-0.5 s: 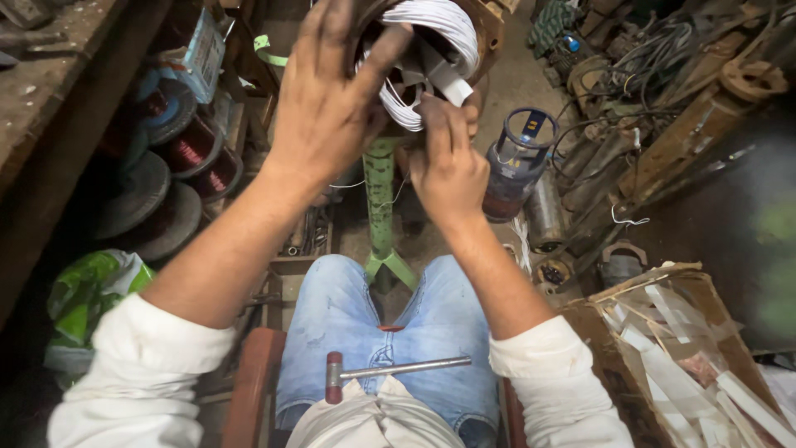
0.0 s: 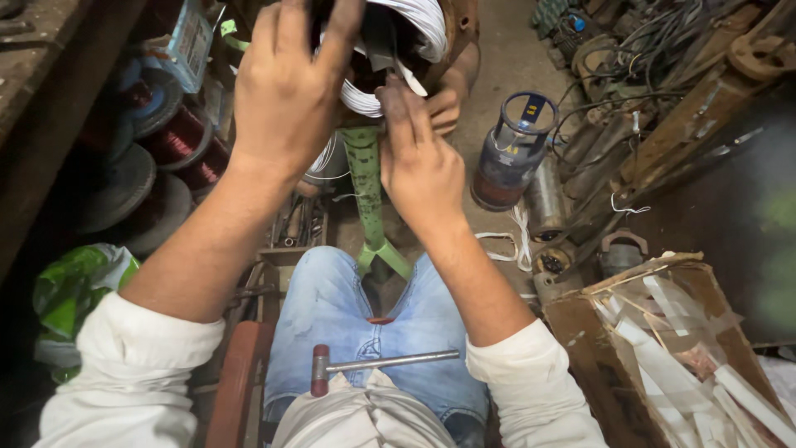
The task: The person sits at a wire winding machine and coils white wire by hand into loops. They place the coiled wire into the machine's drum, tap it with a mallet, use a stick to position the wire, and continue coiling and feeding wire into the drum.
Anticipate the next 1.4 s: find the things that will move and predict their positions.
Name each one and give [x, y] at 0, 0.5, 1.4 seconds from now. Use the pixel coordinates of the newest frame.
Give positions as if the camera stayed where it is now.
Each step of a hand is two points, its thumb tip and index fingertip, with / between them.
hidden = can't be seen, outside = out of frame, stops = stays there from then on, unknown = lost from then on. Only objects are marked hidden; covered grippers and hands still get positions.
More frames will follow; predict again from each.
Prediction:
coil of white wire: [363, 95] [378, 48] [368, 72]
left hand: [319, 63]/outside [347, 122]/[357, 79] [351, 96]/[353, 69]
right hand: [391, 136]/[389, 86] [379, 104]/[389, 64] [381, 100]/[394, 67]

